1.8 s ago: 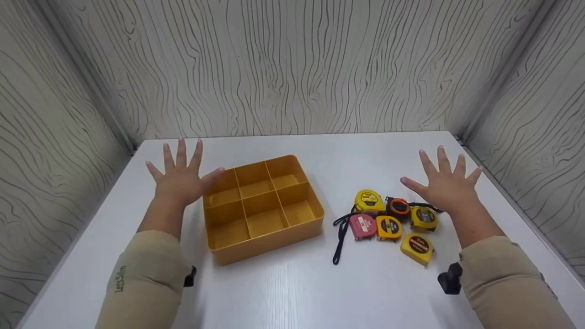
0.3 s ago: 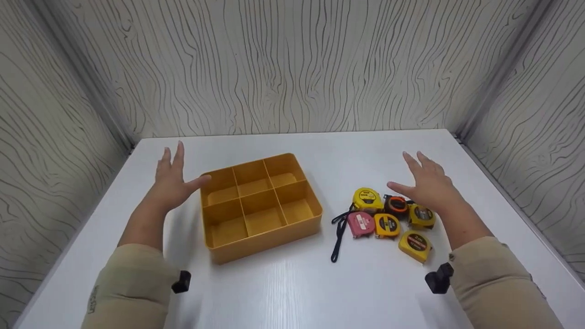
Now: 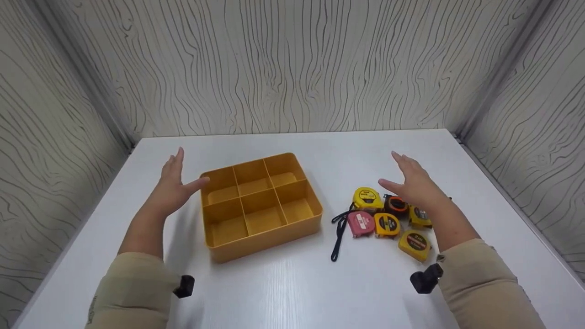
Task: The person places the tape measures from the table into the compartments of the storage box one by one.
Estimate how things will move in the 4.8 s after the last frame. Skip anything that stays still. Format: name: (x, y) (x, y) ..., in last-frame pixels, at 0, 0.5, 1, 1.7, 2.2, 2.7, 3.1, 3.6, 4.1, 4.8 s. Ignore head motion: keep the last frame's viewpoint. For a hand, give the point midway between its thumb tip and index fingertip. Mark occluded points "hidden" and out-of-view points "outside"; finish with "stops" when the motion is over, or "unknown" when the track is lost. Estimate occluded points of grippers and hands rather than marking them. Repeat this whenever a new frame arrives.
left hand: (203, 171) (205, 192) (214, 208) (218, 208) (222, 210) stops
right hand: (392, 174) (368, 180) (337, 192) (320, 209) (324, 208) (323, 208) (336, 204) (364, 202) (371, 214) (371, 224)

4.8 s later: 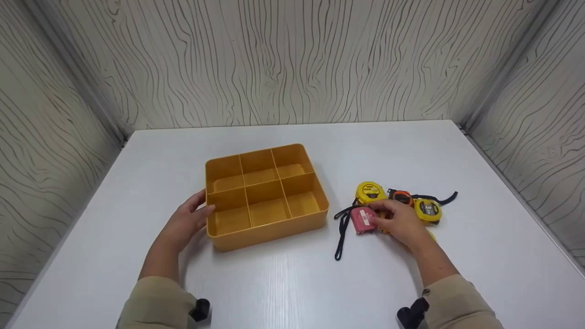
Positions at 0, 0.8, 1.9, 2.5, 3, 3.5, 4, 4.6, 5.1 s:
pink tape measure: (365, 219) (361, 217) (347, 218) (344, 219) (345, 218) (351, 206) (362, 187) (348, 158) (323, 155)
right hand: (374, 220) (365, 226) (355, 222) (349, 226) (351, 225) (357, 214) (369, 194) (356, 166) (331, 162)

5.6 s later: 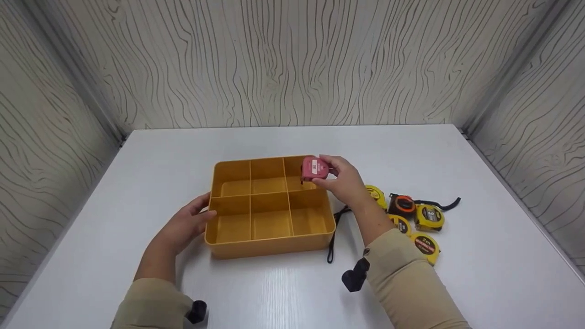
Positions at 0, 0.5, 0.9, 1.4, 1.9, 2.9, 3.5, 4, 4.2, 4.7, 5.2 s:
pink tape measure: (315, 169) (309, 175) (309, 175) (302, 186) stops
bright yellow tape measure: (374, 196) (374, 196) (374, 196) (374, 196) (374, 196) (374, 196) (374, 196) (374, 196) (374, 196) (366, 195) (358, 194)
right hand: (322, 175) (316, 180) (315, 181) (316, 180) (318, 180) (338, 176) (368, 180) (381, 189) (381, 191) (373, 193) (363, 197)

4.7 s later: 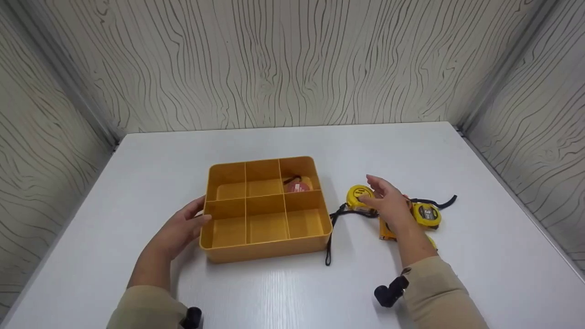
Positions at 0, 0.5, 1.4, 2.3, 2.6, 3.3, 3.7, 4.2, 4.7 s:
bright yellow tape measure: (361, 197) (353, 197) (345, 196) (344, 197) (344, 196) (354, 179) (363, 163) (370, 148) (364, 131)
right hand: (369, 193) (359, 197) (354, 204) (352, 205) (352, 205) (364, 186) (374, 170) (381, 155) (377, 138)

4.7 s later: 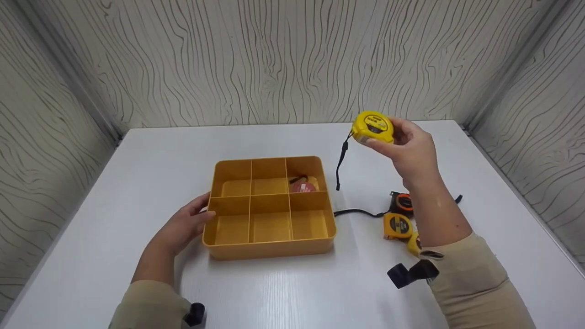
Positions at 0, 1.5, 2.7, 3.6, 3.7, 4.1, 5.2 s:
bright yellow tape measure: (373, 128) (325, 172) (311, 206) (311, 220) stops
right hand: (383, 136) (333, 180) (319, 212) (318, 220) (319, 219) (322, 212) (340, 201)

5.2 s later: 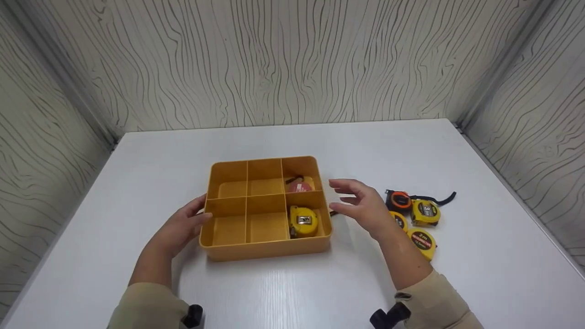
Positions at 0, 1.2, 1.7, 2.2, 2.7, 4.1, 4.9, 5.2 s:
orange-yellow tape measure with black label: (397, 222) (397, 222) (397, 222) (391, 224) (384, 224) (359, 217) (359, 218) (360, 210)
right hand: (335, 200) (406, 207) (407, 219) (399, 225) (390, 227) (367, 225) (366, 225) (368, 217)

